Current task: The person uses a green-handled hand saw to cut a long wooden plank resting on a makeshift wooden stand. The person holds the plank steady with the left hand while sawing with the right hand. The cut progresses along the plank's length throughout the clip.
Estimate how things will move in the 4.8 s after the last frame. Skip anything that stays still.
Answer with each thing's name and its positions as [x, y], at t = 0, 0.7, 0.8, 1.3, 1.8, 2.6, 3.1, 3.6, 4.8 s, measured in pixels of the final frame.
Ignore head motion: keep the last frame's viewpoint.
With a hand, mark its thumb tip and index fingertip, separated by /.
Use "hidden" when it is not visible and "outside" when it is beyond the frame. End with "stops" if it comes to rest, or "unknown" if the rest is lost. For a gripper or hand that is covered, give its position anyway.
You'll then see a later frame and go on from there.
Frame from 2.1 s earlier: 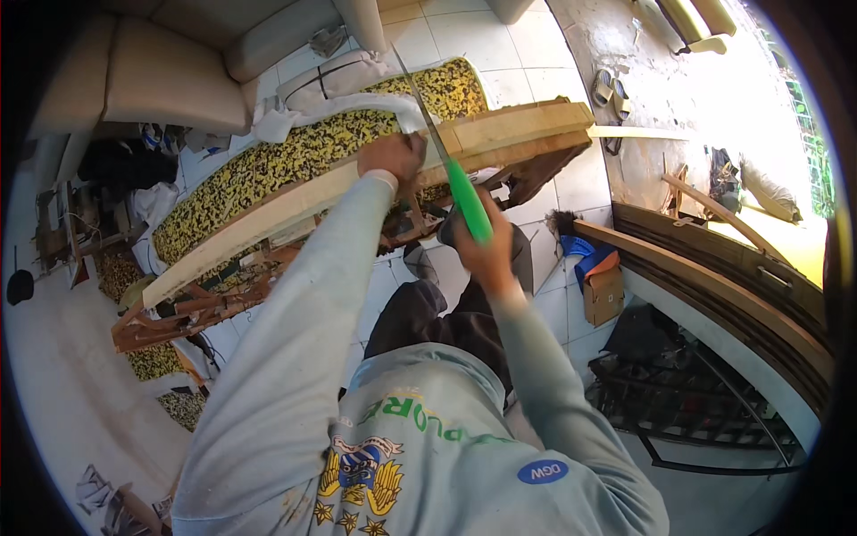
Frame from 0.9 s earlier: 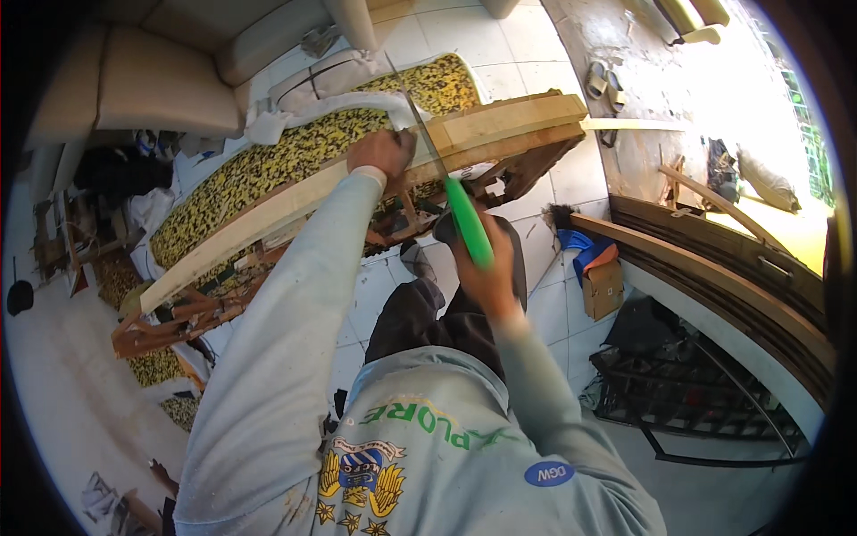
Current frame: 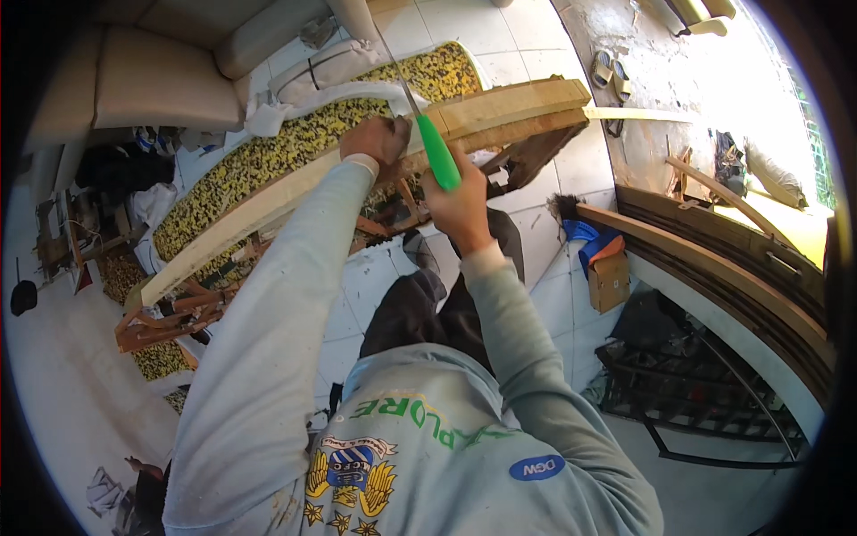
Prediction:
green-handled hand saw: [422, 121] [475, 254] [476, 251] [479, 275] [491, 273] [458, 203] [463, 207] [459, 204] [459, 190]
long pale wooden plank: [329, 165] [330, 172] [329, 173] [334, 178] [342, 192] [327, 175] stops
left hand: [402, 123]/[390, 140] [400, 122]/[387, 140] [402, 125]/[390, 141] [410, 129]/[396, 142] [407, 140]/[396, 156] [401, 118]/[386, 139] stops
right hand: [440, 193]/[441, 162] [497, 330]/[498, 299] [503, 346]/[506, 312] [501, 373]/[503, 326] [517, 366]/[519, 329] [486, 268]/[482, 233] [485, 263]/[480, 228] [479, 259]/[477, 227] [480, 253]/[477, 230]

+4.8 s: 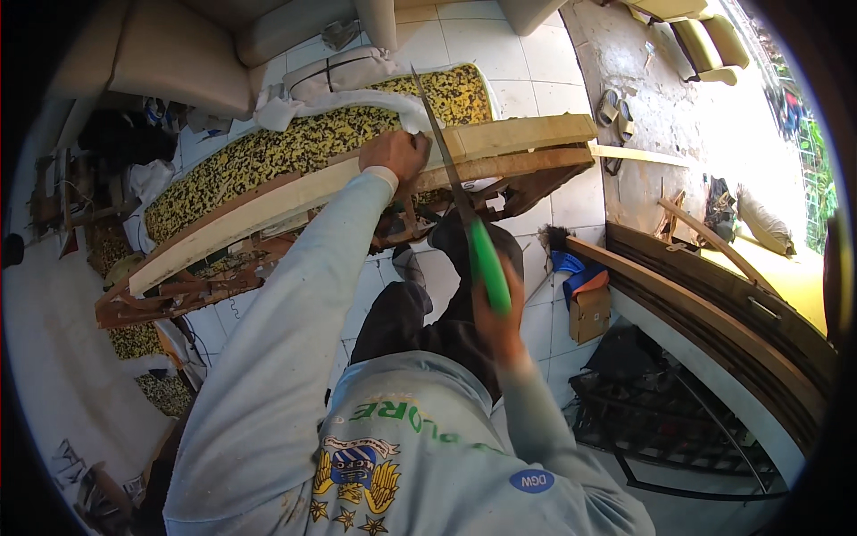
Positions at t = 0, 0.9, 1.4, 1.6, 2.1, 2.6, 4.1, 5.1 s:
green-handled hand saw: [470, 214] [475, 264] [475, 261] [449, 144] [448, 134] [450, 147] [456, 171] [457, 175]
left hand: [424, 137]/[406, 151] [417, 135]/[401, 149] [421, 133]/[403, 149] [427, 132]/[408, 149] [420, 191]/[415, 139] [433, 189]/[413, 154] stops
right hand: [481, 277]/[482, 255] [489, 322]/[491, 294] [485, 316]/[490, 291] [454, 208]/[459, 184] [456, 188]/[459, 169] [456, 205]/[463, 179] [454, 242]/[466, 205] [460, 237]/[467, 207]

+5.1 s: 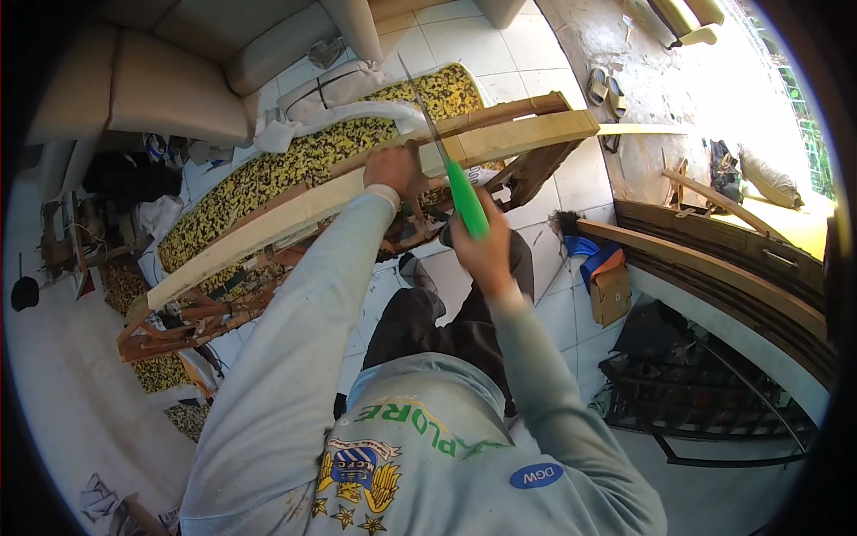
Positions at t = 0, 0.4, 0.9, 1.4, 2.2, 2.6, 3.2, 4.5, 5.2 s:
green-handled hand saw: [449, 163] [472, 251] [477, 251] [475, 257] [473, 247] [452, 183] [475, 260] [617, 264] [586, 249]
left hand: [437, 184]/[408, 152] [436, 184]/[406, 153] [437, 184]/[406, 151] [433, 184]/[406, 155] [430, 186]/[403, 158] [432, 191]/[409, 161] [430, 185]/[404, 156] [446, 185]/[414, 148] [451, 176]/[429, 144]
right hand: [461, 222]/[464, 192] [488, 321]/[486, 276] [488, 304]/[489, 265] [486, 306]/[488, 273] [486, 295]/[483, 258] [463, 251]/[464, 213] [488, 308]/[487, 274] [631, 409]/[624, 405] [602, 359]/[606, 332]

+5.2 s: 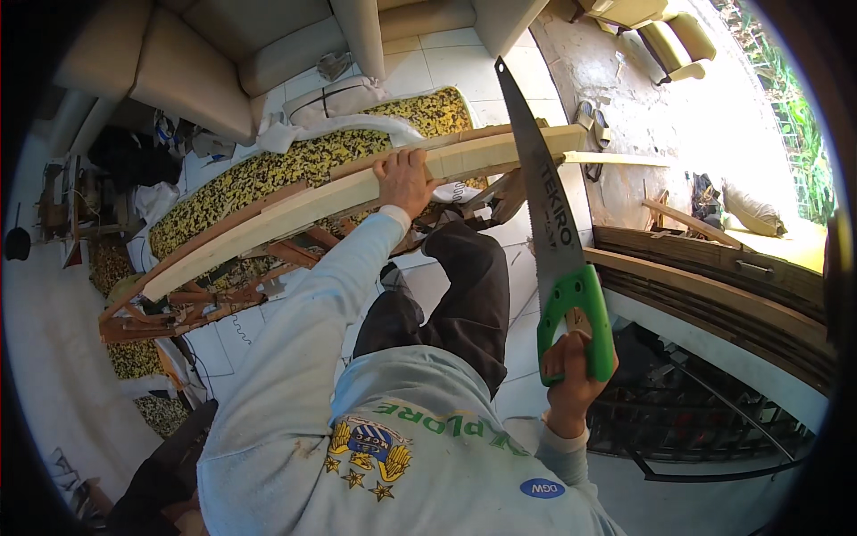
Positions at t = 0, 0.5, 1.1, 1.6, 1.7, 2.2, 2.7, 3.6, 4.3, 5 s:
green-handled hand saw: [557, 234] [548, 205] [534, 212] [489, 229] [494, 226] [482, 228] [475, 228] [457, 217] [444, 188] [448, 208]
long pale wooden plank: [359, 188] [357, 179] [408, 168] [437, 170] [438, 172] [438, 174] [435, 175] [439, 162] stops
left hand: [442, 182]/[425, 150] [362, 195]/[340, 163] [400, 190]/[384, 159] [432, 203]/[417, 162] [432, 205]/[419, 165] [423, 198]/[416, 168] [420, 169]/[408, 166] [421, 152]/[407, 159] stops
right hand: [573, 339]/[576, 312] [571, 308]/[579, 274] [548, 298]/[551, 275] [500, 302]/[503, 278] [504, 299]/[507, 275] [491, 295]/[499, 259] [487, 289]/[491, 256] [466, 274]/[471, 246] [452, 244]/[459, 214] [463, 265]/[464, 234]

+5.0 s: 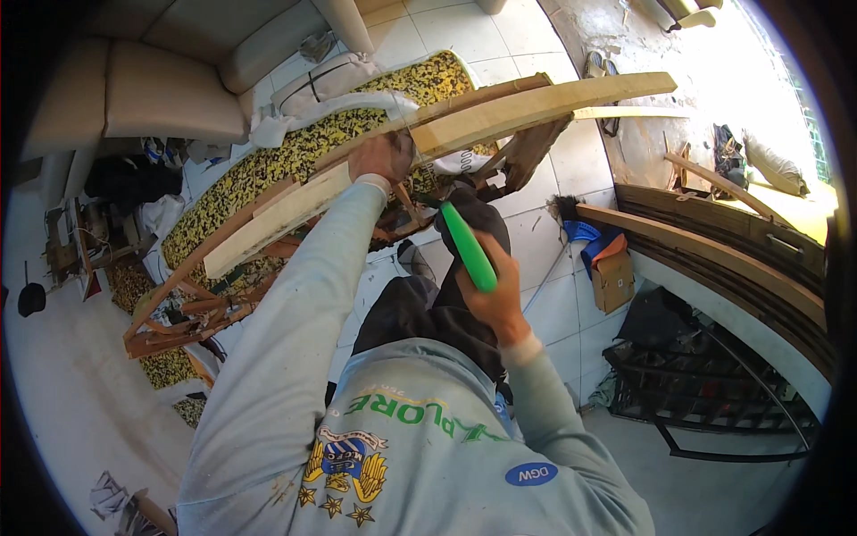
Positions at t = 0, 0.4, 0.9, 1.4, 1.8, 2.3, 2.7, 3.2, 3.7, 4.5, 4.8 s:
green-handled hand saw: [442, 201] [461, 237] [462, 235] [464, 229] [466, 224] [450, 206] [440, 174] [444, 180] [438, 173] [434, 158] [472, 248]
right hand: [465, 262]/[462, 228] [481, 293]/[480, 265] [478, 293]/[477, 258] [482, 280]/[480, 249] [486, 281]/[482, 251] [467, 267]/[467, 230] [459, 242]/[457, 210] [463, 247]/[463, 211] [459, 237]/[459, 207] [456, 218]/[455, 190] [488, 306]/[487, 272]

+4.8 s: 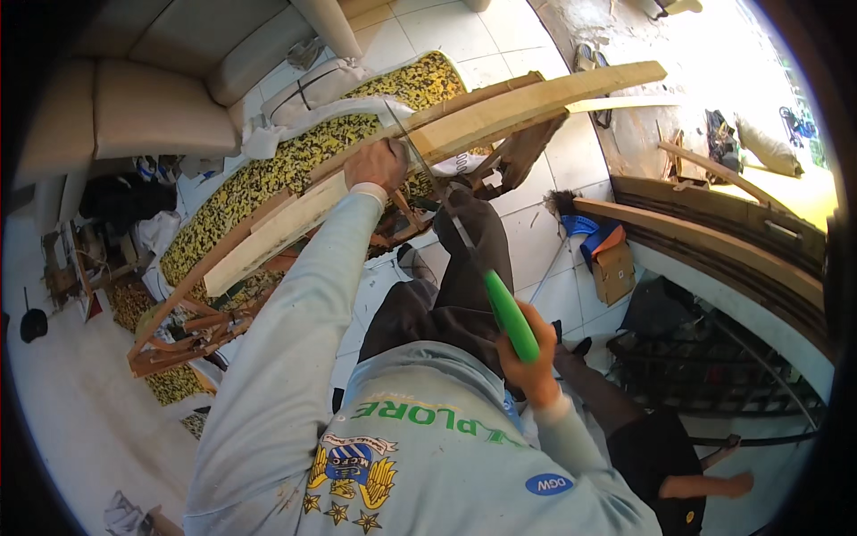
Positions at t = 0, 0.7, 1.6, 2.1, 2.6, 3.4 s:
green-handled hand saw: [477, 256] [429, 150] [463, 227] [464, 217] [467, 232] [440, 179]
right hand: [495, 313]/[493, 280] [452, 213]/[452, 186] [482, 284]/[481, 254] [487, 274]/[483, 244] [489, 291]/[488, 264] [466, 236]/[465, 204]

